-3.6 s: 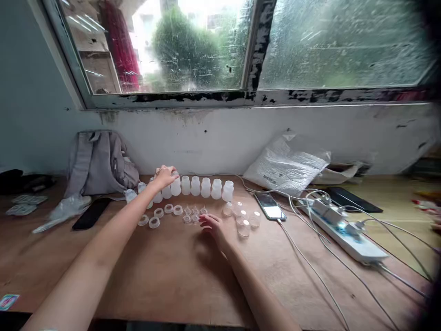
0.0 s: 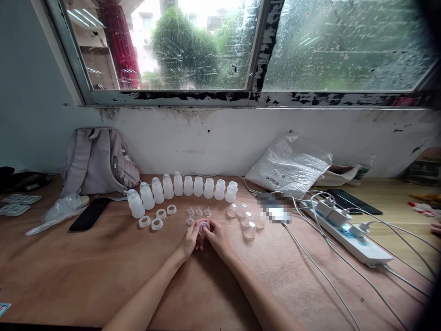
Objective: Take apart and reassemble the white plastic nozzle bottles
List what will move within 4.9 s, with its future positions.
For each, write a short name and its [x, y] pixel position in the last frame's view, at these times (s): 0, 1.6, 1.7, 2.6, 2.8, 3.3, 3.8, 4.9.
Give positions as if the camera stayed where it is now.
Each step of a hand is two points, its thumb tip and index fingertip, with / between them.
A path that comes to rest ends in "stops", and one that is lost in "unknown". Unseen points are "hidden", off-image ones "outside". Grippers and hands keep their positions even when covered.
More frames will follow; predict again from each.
white plastic bottle: [188, 186] [188, 186] [188, 186] [189, 188] [185, 195] [190, 228] [201, 226] [201, 228]
white screw ring: [203, 228] [195, 224] [195, 225] [211, 211] [211, 211] [210, 211] [211, 220] [211, 222]
clear nozzle tip: [204, 227] [198, 224] [198, 224] [215, 214] [215, 213] [215, 215] [217, 216] [217, 218]
left hand: [200, 222]/[207, 221] [199, 221]/[198, 219] unknown
right hand: [204, 227]/[207, 232] [201, 223]/[203, 227] [201, 222]/[202, 227] [217, 213]/[216, 217] stops

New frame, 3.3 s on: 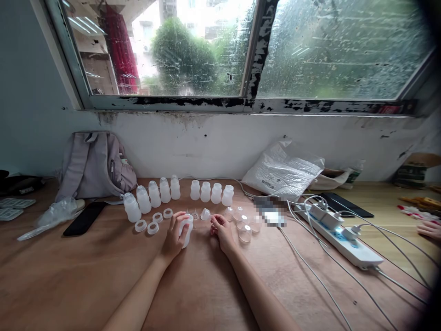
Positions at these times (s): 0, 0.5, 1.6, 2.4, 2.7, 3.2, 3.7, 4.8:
white plastic bottle: [185, 231] [197, 229] [196, 231] [196, 233] [195, 234] [198, 238] [202, 245] [196, 228]
white screw ring: [205, 214] [206, 223] [207, 225] [206, 227] [203, 219] [206, 223] [209, 231] [204, 219]
clear dome cap: [245, 234] [245, 234] [245, 234] [245, 234] [245, 234] [245, 234] [245, 234] [225, 226]
left hand: [186, 223]/[188, 217] [198, 238]/[199, 221] [198, 240]/[199, 223] [199, 242]/[200, 224] [199, 230]/[201, 222] [204, 233]/[206, 231] [209, 243]/[213, 242] [199, 234]/[196, 217]
right hand: [213, 216]/[212, 218] [214, 216]/[215, 219] [214, 216]/[214, 221] [212, 217]/[216, 225] [210, 221]/[204, 217] [208, 221]/[202, 216] [207, 222]/[205, 222] [231, 211]/[231, 220]

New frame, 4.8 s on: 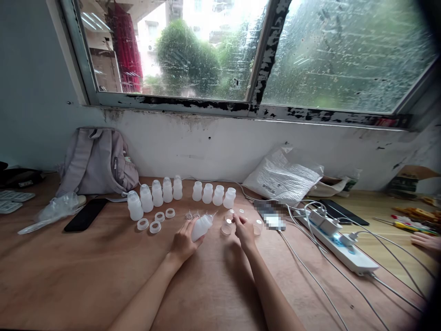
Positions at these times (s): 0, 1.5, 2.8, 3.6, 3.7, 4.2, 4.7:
white plastic bottle: [201, 228] [202, 231] [201, 240] [204, 230] stops
white screw ring: [208, 220] [211, 225] [211, 240] [204, 221] stops
clear dome cap: [227, 227] [218, 220] [218, 240] [204, 217] stops
left hand: [202, 234]/[200, 218] [203, 238]/[203, 221] [200, 248]/[207, 230] [204, 241]/[200, 227] [204, 242]/[200, 229] [210, 245]/[201, 226] [205, 229]/[201, 211]
right hand: [234, 213]/[233, 222] [222, 218]/[220, 213] [212, 221]/[210, 232] [222, 215]/[212, 219] [219, 218]/[212, 220] [218, 220]/[214, 220] [221, 218]/[217, 219]

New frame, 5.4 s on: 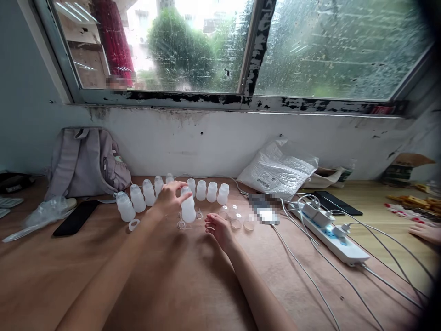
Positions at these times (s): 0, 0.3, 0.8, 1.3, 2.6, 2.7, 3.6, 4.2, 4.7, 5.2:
white plastic bottle: [188, 208] [180, 188] [181, 189] [181, 185] stops
white screw ring: [186, 195] [180, 180] hidden hidden [180, 180] stops
white screw ring: [163, 212] [163, 212] [163, 212] [163, 212] [189, 223] [189, 222] [197, 228] stops
clear nozzle tip: [199, 215] [199, 215] [199, 215] [199, 215] [206, 218] [206, 218] [198, 227] stops
clear dome cap: [185, 190] [178, 175] hidden hidden [180, 176] stops
left hand: [191, 194]/[189, 187] [184, 177]/[181, 174] [185, 178]/[183, 175] [183, 185]/[182, 176] [190, 224]/[190, 220] [190, 223]/[191, 220] [193, 224]/[195, 223] [197, 229]/[198, 226] [197, 233]/[200, 225] [193, 241]/[200, 226]
right hand: [212, 216]/[210, 217] [211, 217]/[209, 217] [211, 217]/[208, 217] [211, 216]/[209, 217] [202, 223]/[201, 214] [205, 221]/[203, 215] [198, 226]/[200, 220] [199, 231]/[200, 228] stops

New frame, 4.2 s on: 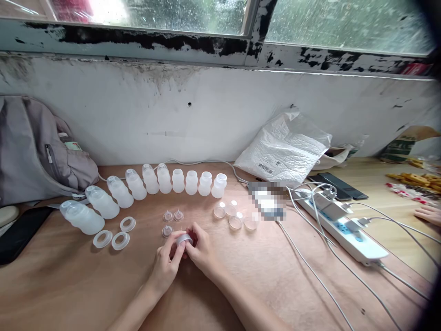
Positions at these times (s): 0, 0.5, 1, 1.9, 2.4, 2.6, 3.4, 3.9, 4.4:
white plastic bottle: [178, 181] [178, 181] [178, 181] [178, 181] [178, 181] [178, 181] [179, 181] [173, 195] [185, 242]
white screw ring: [184, 241] [183, 242] [183, 244] [170, 243] [170, 248] [169, 251] [192, 227] [194, 223] [195, 221]
clear nozzle tip: [185, 240] [183, 241] [183, 243] [174, 243] [176, 248] [174, 248] [199, 229] [201, 225] [203, 224]
left hand: [185, 244]/[187, 237] [186, 250]/[189, 237] [180, 259]/[189, 237] [173, 241]/[177, 229] [170, 234]/[180, 242] [175, 238]/[173, 245] [180, 185]/[178, 173] [173, 192]/[172, 191] [191, 251]/[180, 228]
right hand: [188, 243]/[189, 240] [190, 242]/[190, 237] [190, 241]/[191, 237] [183, 238]/[180, 234] [181, 240]/[184, 250] [178, 244]/[186, 257] [201, 226]/[203, 232] [203, 223]/[204, 229] [207, 222]/[206, 221]

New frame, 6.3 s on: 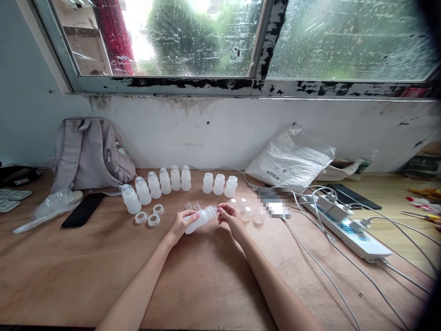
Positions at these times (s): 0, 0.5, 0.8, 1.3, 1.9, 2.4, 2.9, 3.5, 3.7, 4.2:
white plastic bottle: [197, 222] [197, 222] [198, 224] [198, 223] [210, 233] [209, 228] [211, 234] [205, 223] stops
white screw ring: [210, 212] [210, 215] [211, 216] [209, 212] [218, 220] hidden hidden [213, 215] stops
clear dome cap: [258, 216] [258, 216] [258, 216] [258, 216] [258, 216] [258, 216] [258, 216] [257, 213] [254, 211] [225, 207]
left hand: [199, 214]/[201, 215] [201, 216]/[203, 217] [201, 216]/[204, 218] [198, 211]/[206, 217] [217, 235]/[216, 226] [215, 237]/[214, 224] [218, 237]/[219, 232] [206, 230]/[205, 212] [205, 229]/[204, 211] [207, 232]/[206, 215]
right hand: [219, 208]/[218, 208] [218, 207]/[223, 216] [219, 206]/[224, 217] [218, 210]/[214, 207] [215, 210]/[211, 211] [212, 211]/[213, 213] [215, 211]/[215, 215] [257, 208]/[257, 199] [254, 207]/[252, 201] [230, 203]/[229, 201]

